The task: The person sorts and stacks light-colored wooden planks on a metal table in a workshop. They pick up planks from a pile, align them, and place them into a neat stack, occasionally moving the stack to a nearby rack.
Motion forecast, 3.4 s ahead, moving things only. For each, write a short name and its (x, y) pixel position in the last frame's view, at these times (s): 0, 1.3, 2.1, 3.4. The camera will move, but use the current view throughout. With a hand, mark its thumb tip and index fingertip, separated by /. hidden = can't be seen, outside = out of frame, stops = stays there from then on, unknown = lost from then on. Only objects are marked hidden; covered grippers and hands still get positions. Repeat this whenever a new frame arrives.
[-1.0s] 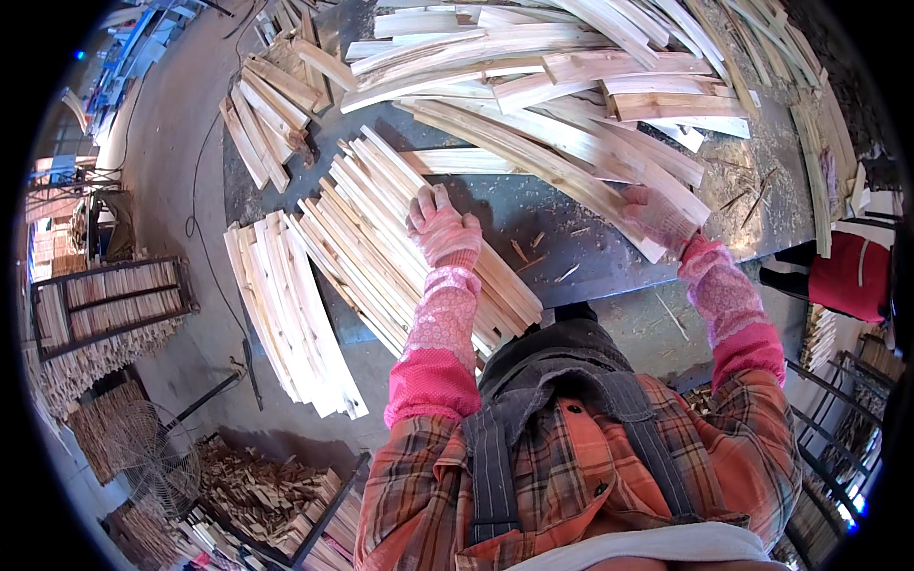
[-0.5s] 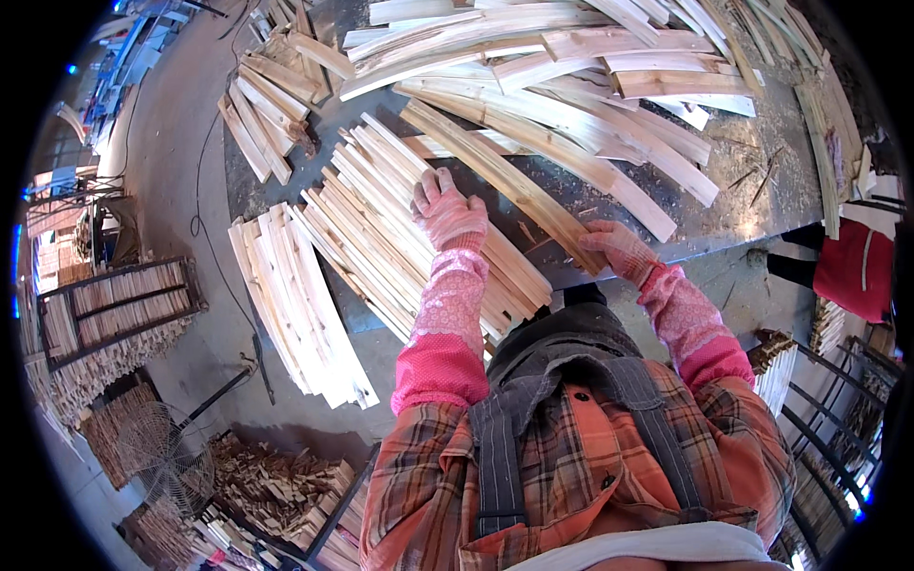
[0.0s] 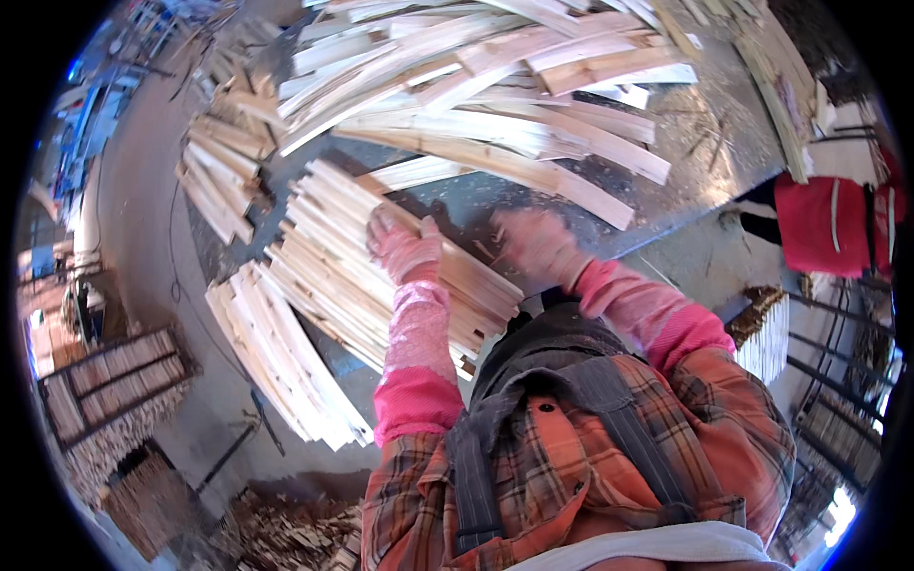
long tan wooden plank: (421, 231) (248, 200) (300, 350) (305, 351)
long pale plank with brown streaks: (493, 160) (478, 163) (469, 196) (422, 206)
left hand: (431, 222)/(383, 206) (285, 263)/(269, 275) (334, 347)/(328, 348) (359, 349)/(358, 348)
right hand: (516, 233)/(509, 213) (616, 213)/(610, 210) (556, 242)/(543, 243) (507, 263)/(493, 230)

